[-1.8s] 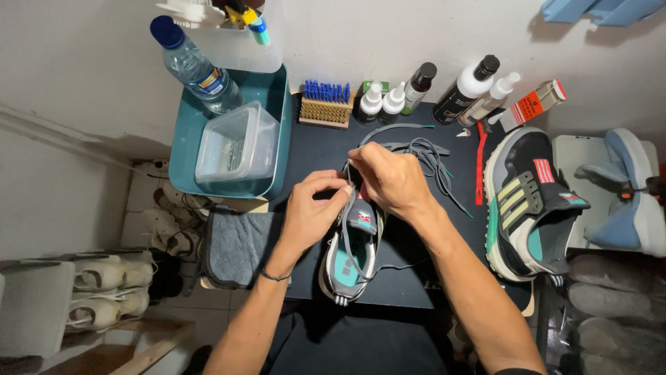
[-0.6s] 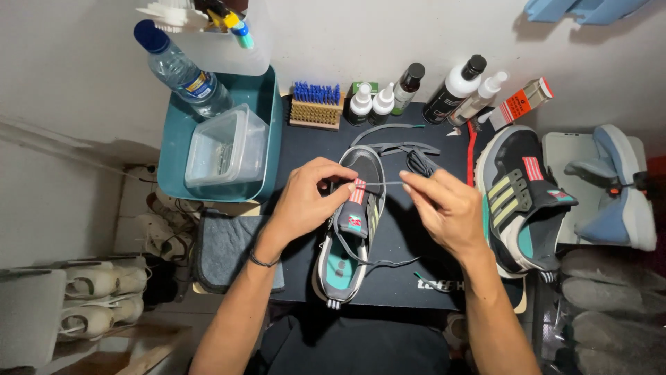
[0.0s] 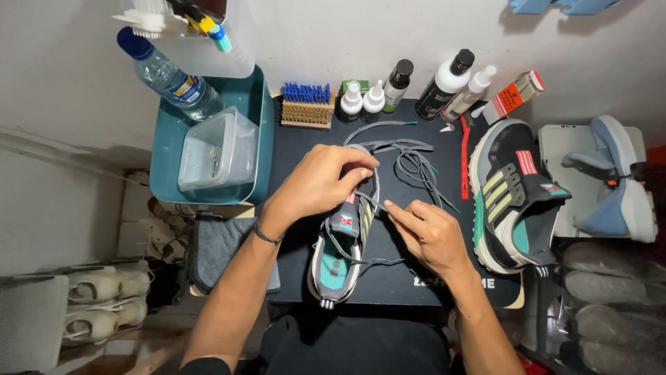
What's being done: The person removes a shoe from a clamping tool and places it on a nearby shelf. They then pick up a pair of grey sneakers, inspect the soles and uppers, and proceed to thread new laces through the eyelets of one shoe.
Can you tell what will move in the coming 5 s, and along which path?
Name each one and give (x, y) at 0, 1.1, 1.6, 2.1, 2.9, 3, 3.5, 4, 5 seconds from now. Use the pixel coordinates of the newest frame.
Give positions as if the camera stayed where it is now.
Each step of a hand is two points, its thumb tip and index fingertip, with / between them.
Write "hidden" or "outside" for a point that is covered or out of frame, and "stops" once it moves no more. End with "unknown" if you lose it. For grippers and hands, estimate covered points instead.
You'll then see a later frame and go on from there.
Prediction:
grey shoelace with teal tips: (369, 201) (396, 194) (404, 184) (418, 178) (408, 155) (406, 155) (410, 153) (389, 167) (384, 195)
left hand: (361, 174)/(379, 169) (389, 185)/(374, 193) (376, 176)/(364, 186) (408, 166)/(403, 195) (362, 138)/(362, 149) (364, 136)/(374, 133) (388, 128)/(383, 139) (372, 109)/(369, 125) (357, 197)/(344, 201)
right hand: (397, 214)/(388, 208) (404, 190)/(396, 200) (436, 188)/(434, 198) (429, 177)/(425, 184) (457, 174)/(447, 187) (446, 175)/(435, 187) (440, 177)/(428, 193) (400, 216)/(397, 223) (398, 190)/(394, 186)

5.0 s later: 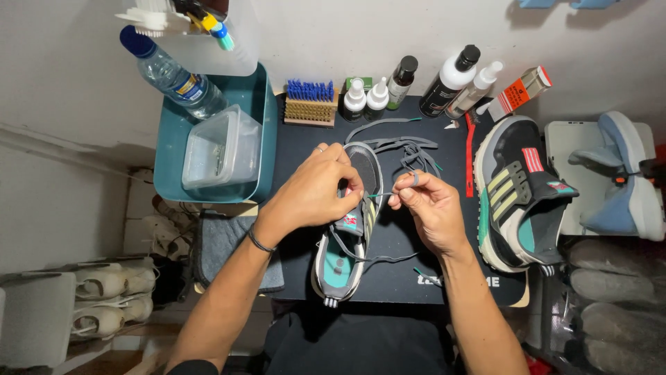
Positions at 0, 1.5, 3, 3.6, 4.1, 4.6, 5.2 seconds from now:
grey shoelace with teal tips: (387, 194) (387, 200) (385, 189) (356, 194) (356, 193) (366, 180) (340, 186)
left hand: (360, 196)/(347, 200) (366, 200)/(363, 202) (333, 160)/(336, 161) (316, 160)/(322, 157) (358, 175)/(341, 147) (355, 189)/(348, 197) (278, 151)/(287, 163)
right hand: (401, 189)/(397, 185) (374, 202)/(377, 195) (402, 170)/(397, 165) (363, 199)/(375, 200) (361, 197)/(361, 191) stops

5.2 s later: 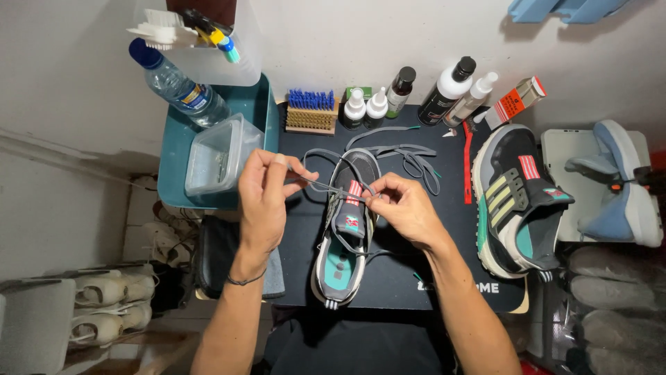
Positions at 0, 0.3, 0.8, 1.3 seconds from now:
grey shoelace with teal tips: (341, 193) (354, 198) (361, 194) (346, 178)
left hand: (281, 159)/(290, 170) (343, 186)/(337, 168) (352, 190)/(348, 195) (297, 161)/(299, 168)

